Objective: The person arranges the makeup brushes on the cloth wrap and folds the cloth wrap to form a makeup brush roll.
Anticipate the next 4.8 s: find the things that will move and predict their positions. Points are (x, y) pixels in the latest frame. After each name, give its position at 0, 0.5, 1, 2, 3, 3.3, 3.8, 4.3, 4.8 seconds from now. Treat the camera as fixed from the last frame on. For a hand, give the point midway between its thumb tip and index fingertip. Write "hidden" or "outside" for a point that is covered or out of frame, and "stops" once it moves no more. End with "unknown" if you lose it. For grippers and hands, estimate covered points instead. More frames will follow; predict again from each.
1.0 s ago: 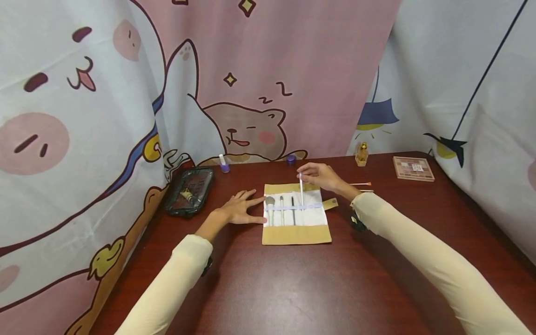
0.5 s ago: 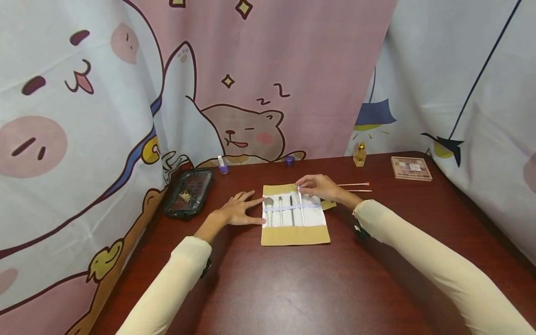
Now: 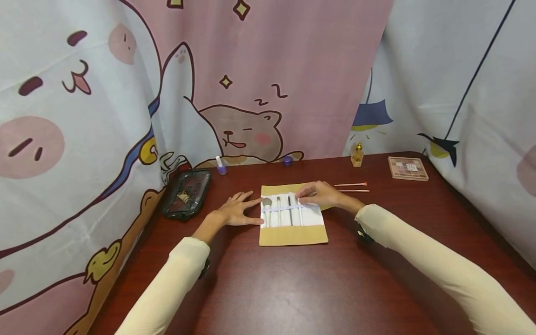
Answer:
right hand: (304, 200) (306, 203) (312, 199) (343, 185) (368, 189) (369, 191) (370, 191) (365, 181) (351, 169)

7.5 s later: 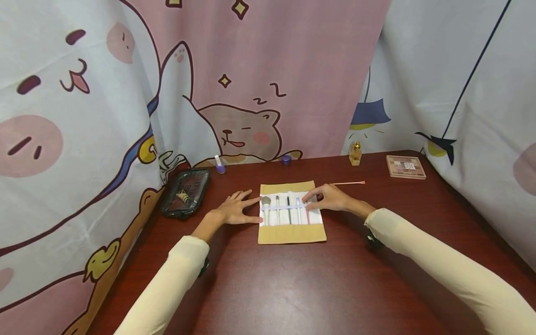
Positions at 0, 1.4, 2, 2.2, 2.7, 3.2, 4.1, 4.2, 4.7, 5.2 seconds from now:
thin pink makeup brush: (349, 183) (349, 183) (349, 183) (349, 183) (347, 182) (349, 183) (344, 179) (341, 178) (324, 182) (312, 189)
right hand: (311, 206) (344, 178) (363, 175) (364, 179) (362, 183) (365, 183) (353, 164) (349, 164) (328, 167) (317, 174)

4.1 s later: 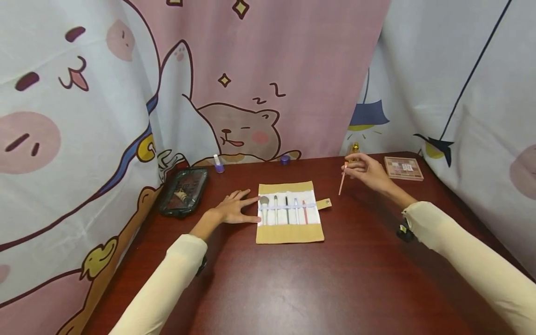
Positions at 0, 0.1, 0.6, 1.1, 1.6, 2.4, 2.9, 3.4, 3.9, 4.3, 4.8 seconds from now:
thin pink makeup brush: (305, 212) (305, 212) (305, 212) (305, 212) (305, 212) (305, 212) (305, 212) (305, 212) (305, 212) (305, 205) (304, 197)
thin pink makeup brush: (343, 180) (340, 179) (323, 182) (312, 189) (310, 195) (311, 210) (311, 212) (311, 212) (313, 214) (311, 205) (308, 195)
right hand: (352, 165) (348, 164) (327, 168) (316, 175) (314, 184) (315, 202) (315, 207) (315, 206) (307, 206) (306, 227) (319, 218)

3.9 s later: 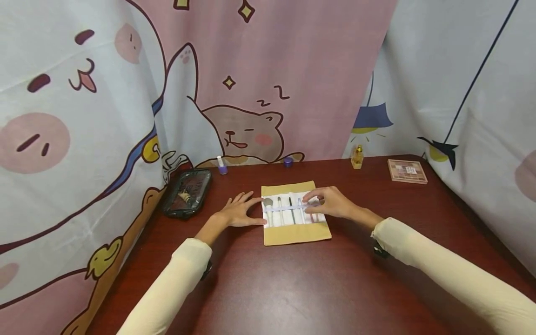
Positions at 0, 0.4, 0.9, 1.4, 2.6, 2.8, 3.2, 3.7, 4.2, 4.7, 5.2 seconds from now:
thin pink makeup brush: (311, 215) (309, 208) (308, 199) (300, 199) hidden hidden hidden hidden hidden hidden hidden
thin pink makeup brush: (317, 216) (314, 207) (311, 197) (300, 195) hidden hidden hidden hidden hidden hidden hidden
left hand: (270, 210) (272, 211) (270, 224) (282, 247) (271, 225) (273, 221) (275, 221) (286, 230) (284, 217) (280, 212) (291, 204)
right hand: (311, 208) (309, 229) (322, 220) (327, 211) (332, 216) (331, 212) (327, 214) (321, 225) (318, 219) (310, 208) (299, 214)

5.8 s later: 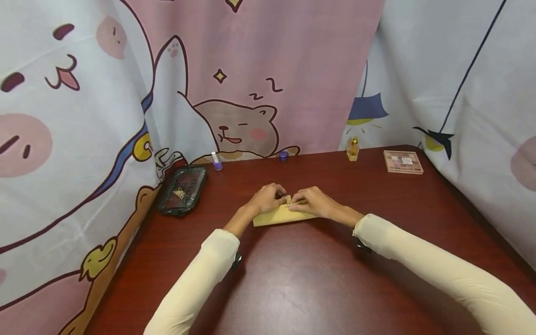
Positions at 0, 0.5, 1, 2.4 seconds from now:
yellow and white cloth brush wrap: (284, 215) (285, 214) (284, 214) (291, 206)
right hand: (296, 210) (296, 209) (297, 207) (296, 196)

